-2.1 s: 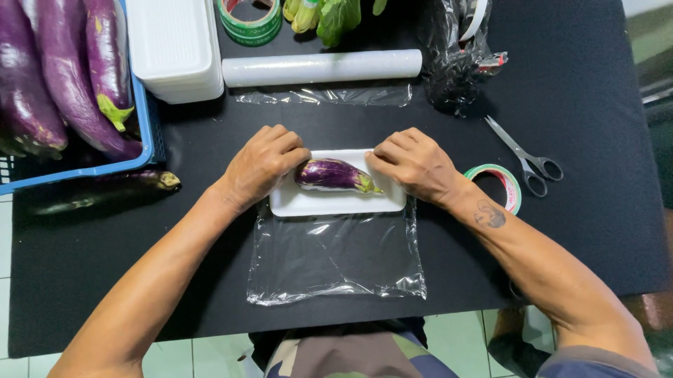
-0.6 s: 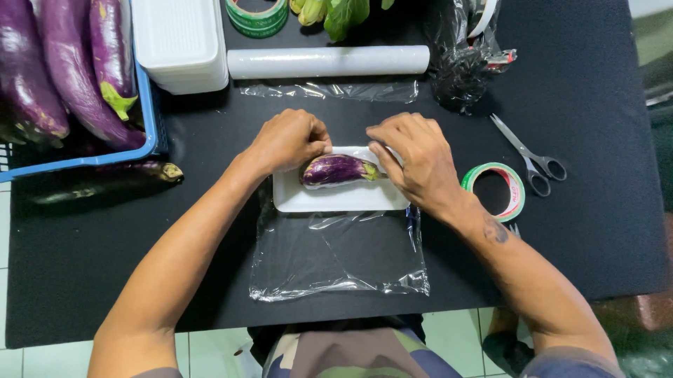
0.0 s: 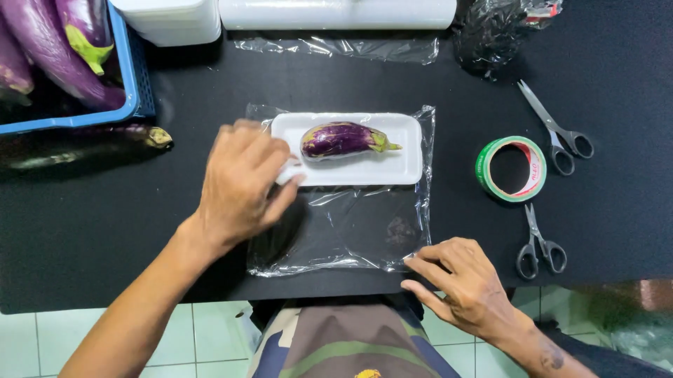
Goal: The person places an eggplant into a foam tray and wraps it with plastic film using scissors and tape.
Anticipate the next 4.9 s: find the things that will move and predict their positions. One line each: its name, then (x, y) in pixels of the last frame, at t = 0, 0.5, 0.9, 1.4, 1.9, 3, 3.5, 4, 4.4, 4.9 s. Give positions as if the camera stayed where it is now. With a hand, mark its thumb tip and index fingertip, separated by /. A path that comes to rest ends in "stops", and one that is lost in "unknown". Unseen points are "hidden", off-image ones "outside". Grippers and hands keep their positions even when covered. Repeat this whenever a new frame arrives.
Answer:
clear plastic film sheet: (341, 208) (343, 208) (351, 142) (346, 137) (345, 143) (346, 142) (347, 143) (348, 142) (355, 154) (353, 147)
left hand: (299, 172)/(284, 163) (268, 269)/(266, 273) (262, 102)/(261, 105) (259, 86)/(261, 88) (288, 77)/(284, 86) (333, 105)/(323, 111) (319, 106)/(313, 112) (317, 103)/(311, 106) (326, 129)/(313, 135) (324, 103)/(314, 106)
right hand: (404, 282)/(410, 262) (437, 269)/(437, 262) (460, 101)/(453, 106) (435, 104)/(434, 86) (404, 88)/(401, 83) (372, 111)/(385, 108) (376, 103)/(384, 110) (382, 102)/(389, 109) (397, 135)/(397, 135) (400, 125)/(399, 123)

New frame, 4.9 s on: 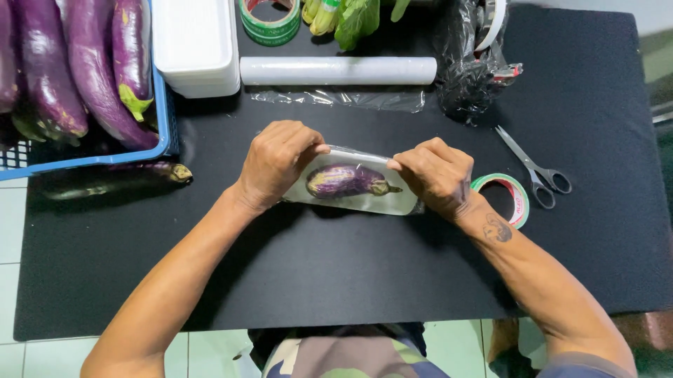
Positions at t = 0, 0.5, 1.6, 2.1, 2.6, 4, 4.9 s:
white foam tray with small eggplant: (352, 182) (356, 179) (351, 209) (349, 207) (349, 206) (348, 211) (350, 212)
clear plastic film sheet: (352, 180) (356, 177) (351, 209) stops
left hand: (328, 142)/(318, 145) (336, 143)/(325, 148) (324, 237)/(315, 229) (325, 218)/(318, 218) (330, 216)/(315, 218) (308, 187)/(307, 178) (349, 220)/(335, 224)
right hand: (393, 161)/(392, 159) (395, 156)/(395, 155) (399, 230)/(400, 224) (397, 219)/(401, 219) (396, 220)/(397, 216) (391, 223)/(389, 224) (391, 232)/(398, 232)

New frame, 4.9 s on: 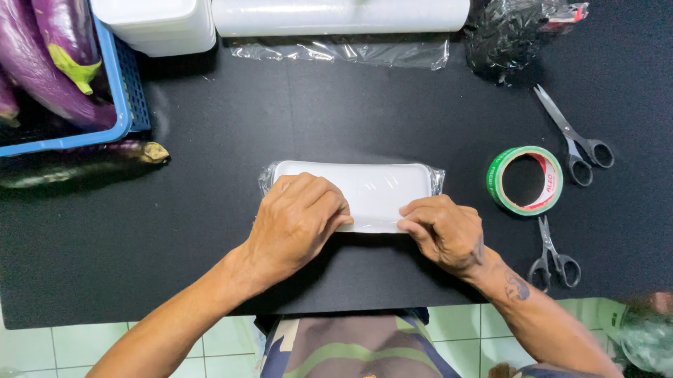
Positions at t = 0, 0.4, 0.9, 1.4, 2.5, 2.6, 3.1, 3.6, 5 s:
white foam tray with small eggplant: (353, 196) (354, 197) (351, 194) (349, 195) (353, 193) (353, 193) (376, 186) (369, 194) (375, 206)
clear plastic film sheet: (353, 196) (354, 197) (351, 194) (349, 195) (351, 193) (352, 192) (383, 182) (364, 196) (375, 212)
left hand: (352, 210)/(335, 214) (349, 205)/(338, 210) (372, 210)/(362, 219) (377, 219)/(372, 224) (381, 207)/(379, 163) (380, 208)/(378, 163) (398, 221)/(377, 134) (343, 151)/(403, 167) (335, 162)/(411, 197)
right hand: (400, 223)/(408, 222) (399, 208)/(406, 216) (398, 218)/(403, 220) (395, 227)/(406, 227) (395, 198)/(414, 198) (394, 192)/(413, 194) (490, 92)/(466, 110) (433, 124)/(437, 67) (426, 109)/(430, 117)

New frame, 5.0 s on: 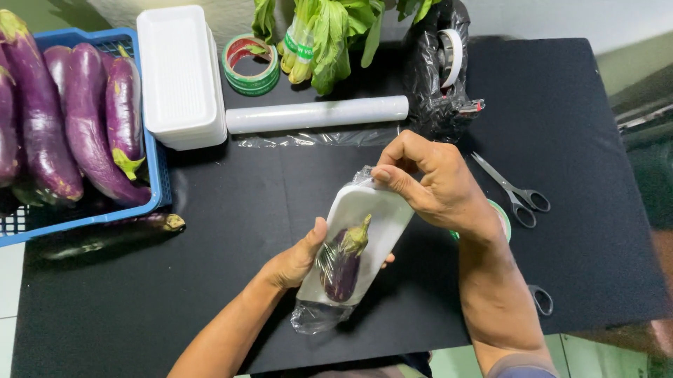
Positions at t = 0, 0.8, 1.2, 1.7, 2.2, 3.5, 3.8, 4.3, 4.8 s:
white foam tray with small eggplant: (353, 247) (352, 247) (347, 251) (341, 247) (336, 241) (337, 210) (336, 213) (299, 198) (314, 272)
clear plastic film sheet: (351, 249) (350, 248) (345, 251) (339, 249) (332, 245) (338, 218) (337, 221) (307, 203) (320, 267)
left hand: (318, 213)/(383, 239) (325, 220)/(367, 238) (335, 226)/(370, 238) (335, 218)/(373, 235) (303, 177)/(369, 206) (293, 162)/(313, 169) (296, 156)/(304, 174) (219, 171)/(250, 198) (212, 223)/(309, 250)
right hand: (375, 169)/(380, 175) (379, 164)/(381, 175) (375, 163)/(377, 176) (344, 184)/(351, 198) (388, 163)/(342, 187) (364, 137)/(343, 154) (361, 137)/(354, 163) (344, 176)/(326, 185) (343, 217)/(330, 221)

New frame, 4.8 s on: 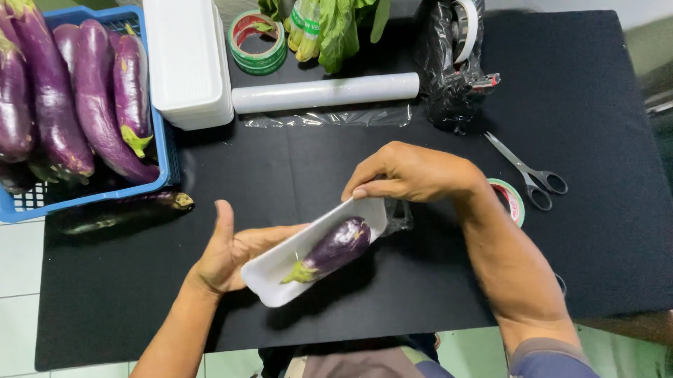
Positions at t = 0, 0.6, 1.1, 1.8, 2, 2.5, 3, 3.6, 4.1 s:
white foam tray with small eggplant: (318, 250) (351, 206) (354, 223) (366, 249) (367, 249) (367, 252) (362, 247) (352, 235) (343, 221)
clear plastic film sheet: (324, 246) (356, 197) (355, 215) (369, 241) (369, 241) (369, 245) (365, 238) (352, 235) (343, 221)
left hand: (218, 201)/(314, 230) (314, 179)/(383, 196) (320, 193)/(384, 227) (331, 214)/(396, 270) (331, 221)/(385, 251) (335, 240)/(383, 263) (334, 229)/(381, 238) (333, 228)/(381, 227) (302, 206)/(371, 204)
right hand: (347, 195)/(334, 200) (400, 154)/(402, 108) (377, 152)/(386, 154) (400, 170)/(410, 186) (399, 168)/(392, 179) (376, 168)/(383, 187) (379, 138)/(381, 156) (333, 192)/(323, 187) (368, 103)/(347, 100)

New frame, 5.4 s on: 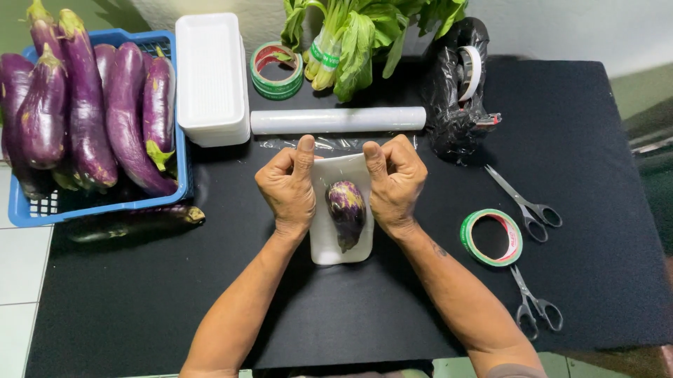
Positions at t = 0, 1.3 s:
left hand: (310, 138)/(319, 162) (282, 134)/(302, 180)
right hand: (369, 141)/(370, 166) (379, 138)/(337, 150)

